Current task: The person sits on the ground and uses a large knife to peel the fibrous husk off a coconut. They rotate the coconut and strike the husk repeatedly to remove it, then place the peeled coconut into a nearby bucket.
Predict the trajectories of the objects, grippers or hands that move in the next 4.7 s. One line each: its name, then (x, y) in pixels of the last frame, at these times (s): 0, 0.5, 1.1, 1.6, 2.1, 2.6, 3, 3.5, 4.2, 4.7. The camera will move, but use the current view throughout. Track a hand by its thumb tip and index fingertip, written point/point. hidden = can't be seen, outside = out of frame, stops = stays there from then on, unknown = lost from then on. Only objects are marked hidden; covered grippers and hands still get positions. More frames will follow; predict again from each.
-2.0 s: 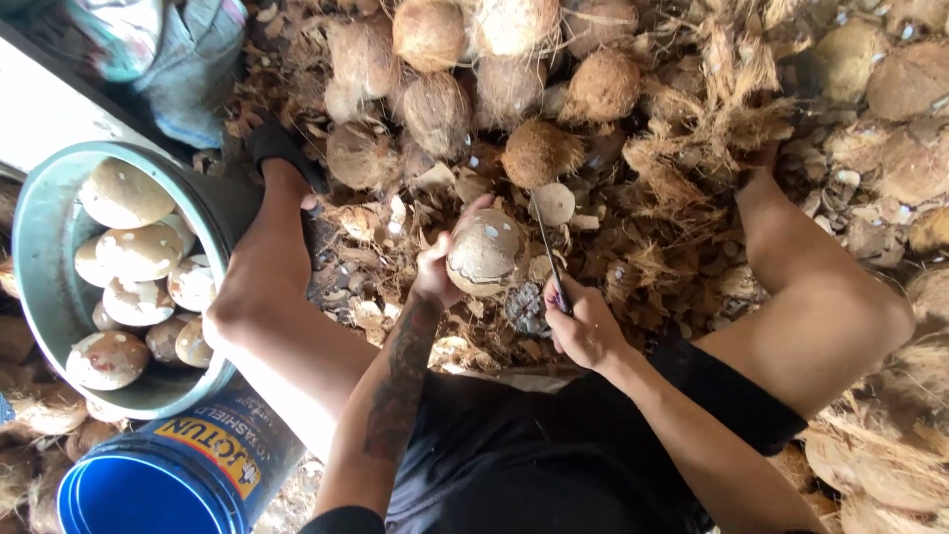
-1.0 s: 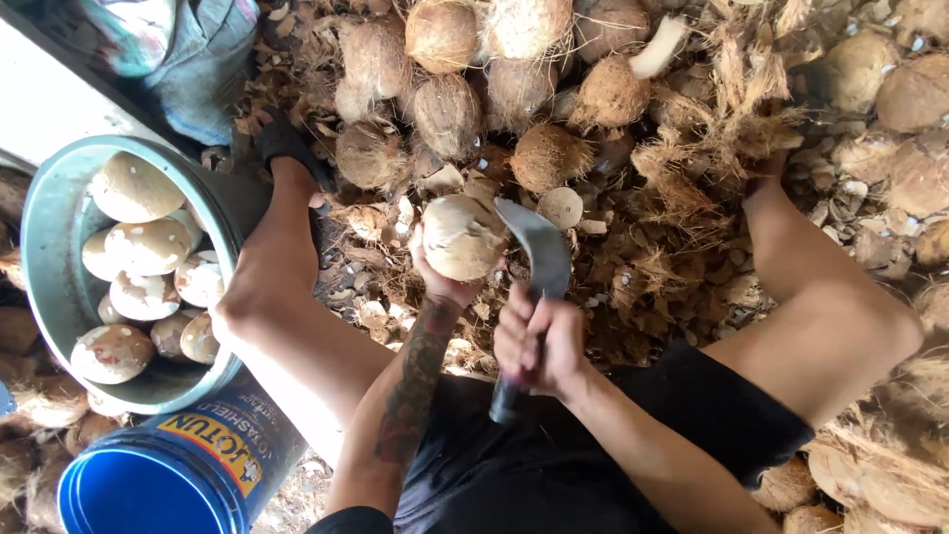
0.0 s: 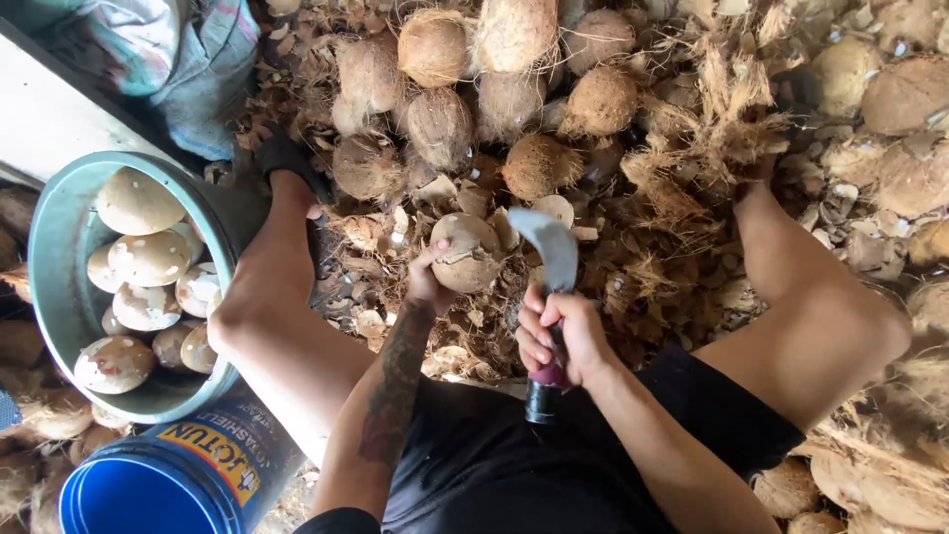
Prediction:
pale round coconut: (464, 254) (457, 246) (450, 250) (458, 251) (456, 254) (449, 248) (444, 251) (453, 257) (443, 238) (458, 248)
large curved knife: (558, 282) (541, 293) (535, 302) (503, 275) (616, 340) (576, 293) (530, 277) (501, 292) (597, 309) (542, 271)
left hand: (442, 239)/(465, 231) (422, 234)/(446, 217) (423, 227)/(447, 221) (436, 220)/(461, 219) (445, 233)/(451, 230) (430, 224)/(439, 215) (404, 235)/(420, 213) (425, 238)/(445, 227) (409, 218)/(434, 215) (429, 226)/(449, 225)
right hand: (544, 321)/(547, 311) (537, 330)/(540, 329) (534, 334)/(553, 346) (517, 327)/(512, 321) (537, 337)/(537, 348) (531, 340)/(535, 339) (520, 317)/(536, 360) (505, 342)/(511, 351) (513, 349)/(527, 346) (528, 316)/(519, 314)

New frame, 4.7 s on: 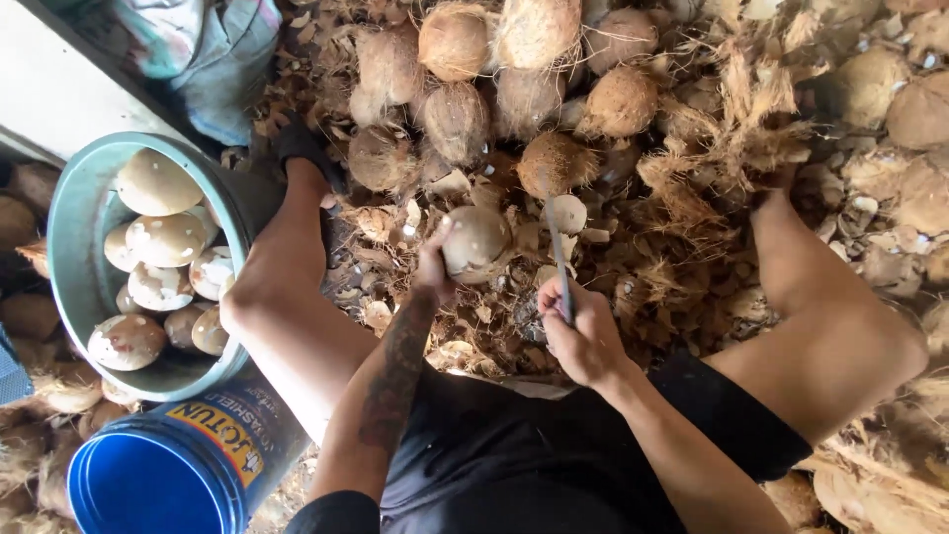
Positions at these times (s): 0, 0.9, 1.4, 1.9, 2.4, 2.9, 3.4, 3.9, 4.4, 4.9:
large curved knife: (560, 270) (512, 290) (630, 287) (566, 258) (546, 270) (532, 298) (515, 274) (627, 356) (589, 292) (550, 268)
left hand: (448, 219)/(468, 219) (419, 220)/(447, 212) (449, 219)/(468, 222) (441, 217)/(458, 206) (428, 224)/(445, 207) (445, 228)/(467, 209) (447, 207)/(470, 213) (436, 212)/(465, 212) (429, 212)/(467, 211) (427, 218)/(487, 212)
right hand: (544, 315)/(535, 312) (511, 328)/(518, 334) (555, 332)/(549, 321) (553, 315)/(538, 311) (539, 329)/(543, 338) (528, 336)/(538, 363) (519, 317)/(524, 325) (545, 332)/(543, 335) (538, 339)/(530, 341) (539, 305)/(533, 318)

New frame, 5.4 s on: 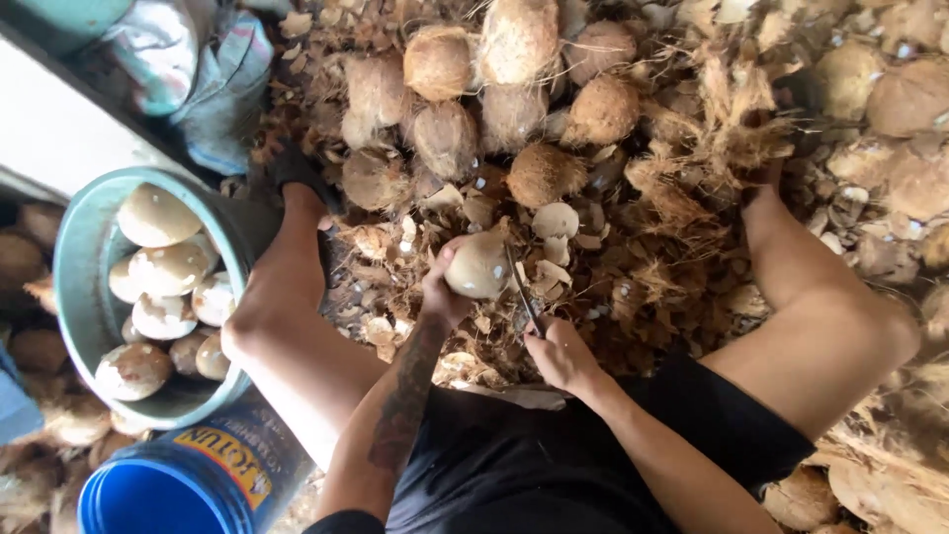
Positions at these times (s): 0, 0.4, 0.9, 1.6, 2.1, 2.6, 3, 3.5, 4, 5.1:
pale round coconut: (479, 266) (469, 255) (462, 259) (459, 256) (467, 261) (456, 268) (460, 270) (463, 266) (473, 270) (485, 265)
large curved knife: (523, 294) (618, 309) (558, 278) (545, 263) (550, 273) (532, 304) (491, 303) (487, 321) (536, 300) (513, 307)
left hand: (448, 246)/(469, 234) (434, 236)/(459, 225) (428, 232)/(461, 222) (431, 247)/(455, 225) (433, 235)/(471, 221) (409, 247)/(451, 222) (438, 234)/(460, 235) (445, 228)/(460, 234) (474, 230)/(466, 239) (463, 228)/(491, 235)
right hand: (526, 337)/(526, 349) (537, 349)/(539, 362) (542, 317)/(531, 320) (524, 330)/(515, 325) (536, 322)/(533, 322) (532, 342)/(528, 349) (516, 337)/(515, 335) (529, 358)/(517, 323) (541, 337)/(544, 340) (529, 329)/(534, 325)

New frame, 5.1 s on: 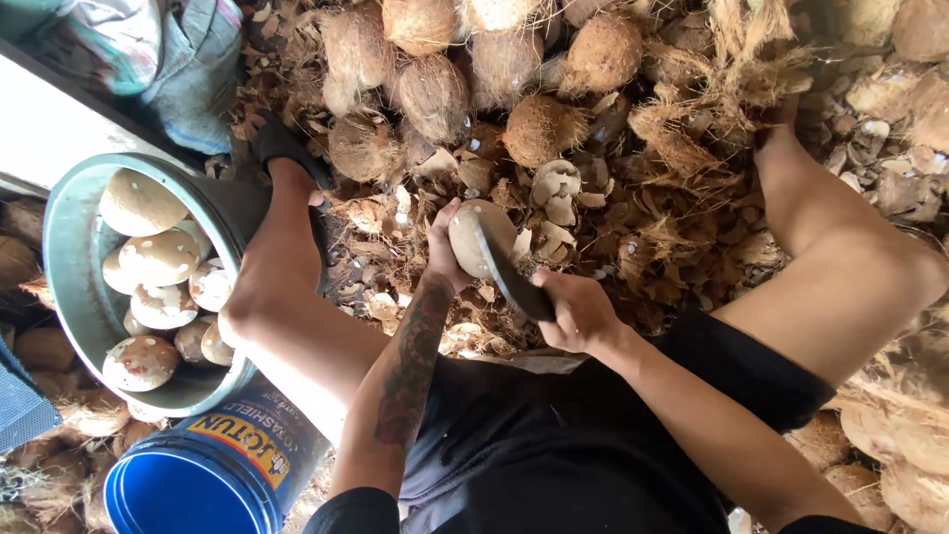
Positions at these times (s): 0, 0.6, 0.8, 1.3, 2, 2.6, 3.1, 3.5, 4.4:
pale round coconut: (482, 239) (476, 242) (484, 220) (480, 225) (482, 226) (497, 271) (486, 255) (481, 256) (486, 249)
large curved knife: (513, 282) (536, 254) (541, 234) (548, 250) (557, 251) (538, 223) (545, 233) (558, 225) (561, 210)
left hand: (457, 201)/(488, 206) (451, 196)/(484, 206) (441, 178)/(486, 178) (442, 191)/(471, 193) (442, 188)/(481, 188) (485, 244)/(501, 214) (449, 215)/(486, 205) (454, 219)/(484, 198) (458, 247)/(479, 193)
right hand: (531, 304)/(535, 299) (535, 289)/(558, 303) (528, 277)/(541, 280) (530, 289)/(536, 291) (545, 261)/(540, 272) (514, 267)/(527, 216) (546, 275)/(550, 279) (549, 264)/(555, 270) (567, 232)/(570, 272)

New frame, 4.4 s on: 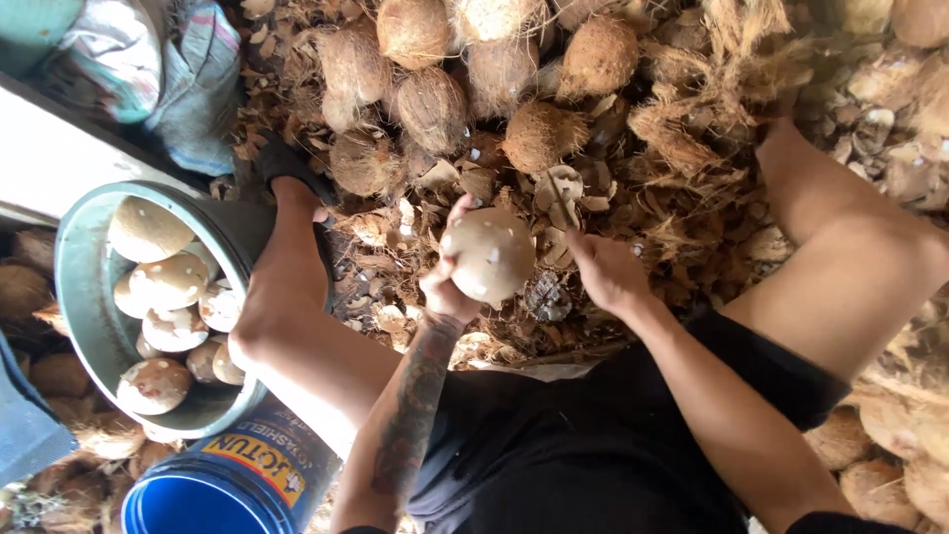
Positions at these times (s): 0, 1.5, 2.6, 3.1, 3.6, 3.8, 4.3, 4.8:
large curved knife: (565, 211) (511, 265) (511, 270) (567, 211) (512, 263) (519, 231) (509, 265) (511, 229)
left hand: (460, 255)/(480, 199) (484, 252)/(487, 218) (475, 249)/(487, 212) (470, 266)/(495, 203) (481, 246)/(494, 224) (493, 258)/(497, 222) (469, 237)/(490, 219) (493, 251)/(488, 220)
right hand: (571, 234)/(576, 274) (505, 289)/(536, 299) (507, 295)/(539, 311) (570, 221)/(582, 273) (512, 282)/(540, 296) (529, 252)/(546, 275) (507, 283)/(538, 308) (509, 241)/(528, 284)

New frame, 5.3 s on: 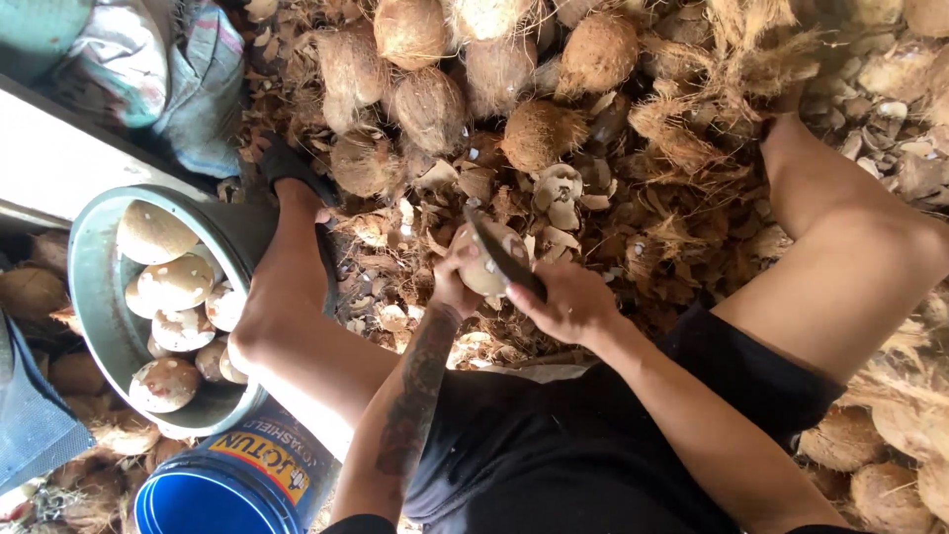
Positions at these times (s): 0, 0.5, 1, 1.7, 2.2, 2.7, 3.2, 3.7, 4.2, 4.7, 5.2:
pale round coconut: (491, 260) (497, 267) (495, 258) (496, 267) (488, 256) (511, 278) (492, 254) (497, 280) (493, 266) stops
large curved knife: (507, 261) (527, 222) (506, 269) (536, 216) (505, 273) (573, 225) (515, 272) (573, 208) (517, 274) (570, 217) (510, 263)
left hand: (472, 252)/(479, 217) (502, 268)/(493, 224) (479, 243)/(485, 222) (502, 262)/(492, 226) (462, 231)/(489, 221) (482, 256)/(512, 226) (456, 229)/(491, 219) (455, 257)/(502, 222) (467, 237)/(498, 232) (457, 237)/(497, 199) (468, 234)/(496, 221)
right hand: (502, 270)/(536, 299) (521, 238)/(542, 276) (505, 282)/(535, 301) (522, 225)/(536, 265) (507, 293)/(534, 301) (560, 217)/(565, 277) (515, 303)/(545, 302) (577, 218)/(586, 265) (519, 303)/(548, 304) (562, 223)/(578, 281) (506, 289)/(536, 300)

